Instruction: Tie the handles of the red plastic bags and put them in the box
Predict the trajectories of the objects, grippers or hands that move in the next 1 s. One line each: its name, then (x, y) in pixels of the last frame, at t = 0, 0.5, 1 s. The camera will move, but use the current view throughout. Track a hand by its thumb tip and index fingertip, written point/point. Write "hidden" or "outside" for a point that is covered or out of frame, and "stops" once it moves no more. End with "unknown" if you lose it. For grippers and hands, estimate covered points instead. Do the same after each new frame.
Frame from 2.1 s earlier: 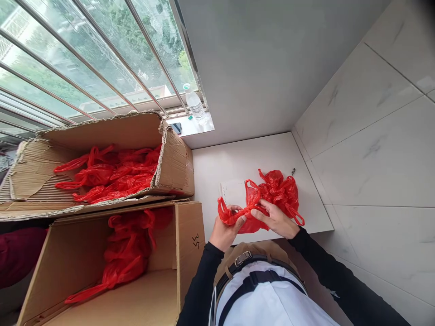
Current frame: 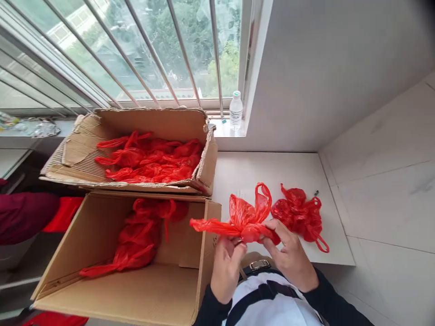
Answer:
red plastic bag: (246, 225) (266, 228) (275, 227)
left hand: (244, 238)/(240, 227) (251, 227)/(253, 228) (263, 228)/(265, 223)
right hand: (263, 236)/(259, 232) (296, 225)/(287, 216) (298, 227)/(288, 218)

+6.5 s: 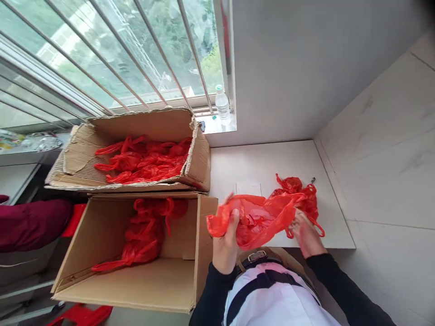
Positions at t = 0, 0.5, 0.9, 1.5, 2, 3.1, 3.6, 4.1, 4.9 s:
red plastic bag: (256, 220) (252, 233) (249, 218) (252, 211) (260, 213) (267, 215) (273, 217) (263, 212) (267, 230)
right hand: (295, 209)/(290, 205) (280, 214)/(278, 209) (270, 219)/(276, 206) (294, 213)/(292, 209) (304, 211)/(300, 212) unknown

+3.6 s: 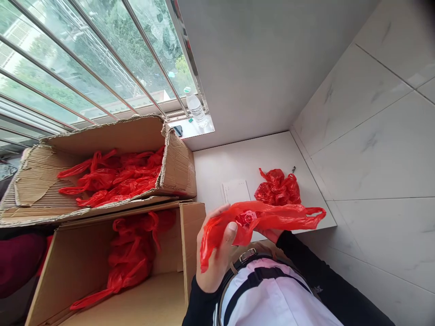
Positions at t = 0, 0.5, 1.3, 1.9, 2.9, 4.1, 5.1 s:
red plastic bag: (248, 222) (243, 215) (245, 236) (243, 234) (254, 244) (255, 245) (251, 245)
left hand: (231, 223)/(228, 211) (218, 219)/(227, 228) unknown

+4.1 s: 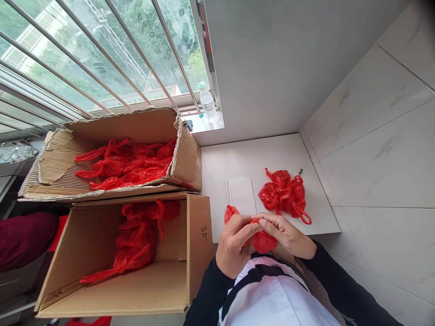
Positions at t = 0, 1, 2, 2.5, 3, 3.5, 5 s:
red plastic bag: (260, 235) (255, 235) (247, 207) (246, 215) (194, 242) (146, 266) hidden
left hand: (252, 231)/(266, 229) (246, 232)/(247, 237) (216, 222)/(217, 227) (242, 211)/(253, 219) unknown
right hand: (261, 221)/(247, 222) (260, 226)/(257, 230) (277, 199)/(276, 198) (265, 211)/(264, 212) unknown

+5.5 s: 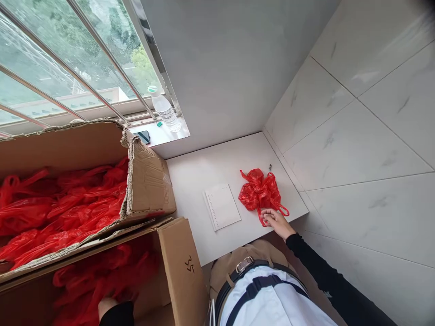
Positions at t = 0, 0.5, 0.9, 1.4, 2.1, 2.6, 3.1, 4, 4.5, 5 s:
red plastic bag: (249, 197) (246, 198) (248, 231) (237, 228) (246, 233) (242, 234) (240, 228) (243, 226) stops
right hand: (263, 213)/(261, 215) (251, 214)/(249, 213) (253, 226)/(245, 225) (255, 223)/(254, 225) (254, 235)/(254, 233) (250, 235)/(249, 231) (247, 229)/(249, 228) (253, 222)/(258, 231) unknown

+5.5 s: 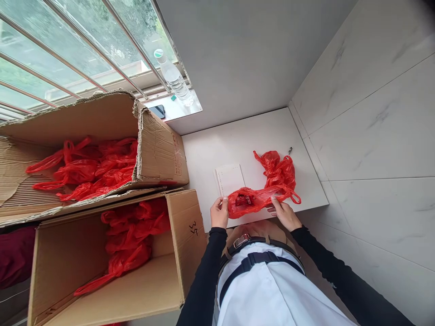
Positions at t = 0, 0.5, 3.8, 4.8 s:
left hand: (229, 197)/(230, 200) (227, 198)/(228, 201) (229, 208)/(227, 202) (222, 211)/(222, 205)
right hand: (272, 198)/(266, 206) (266, 202)/(265, 211) (236, 212)/(238, 205) (272, 198)/(267, 196)

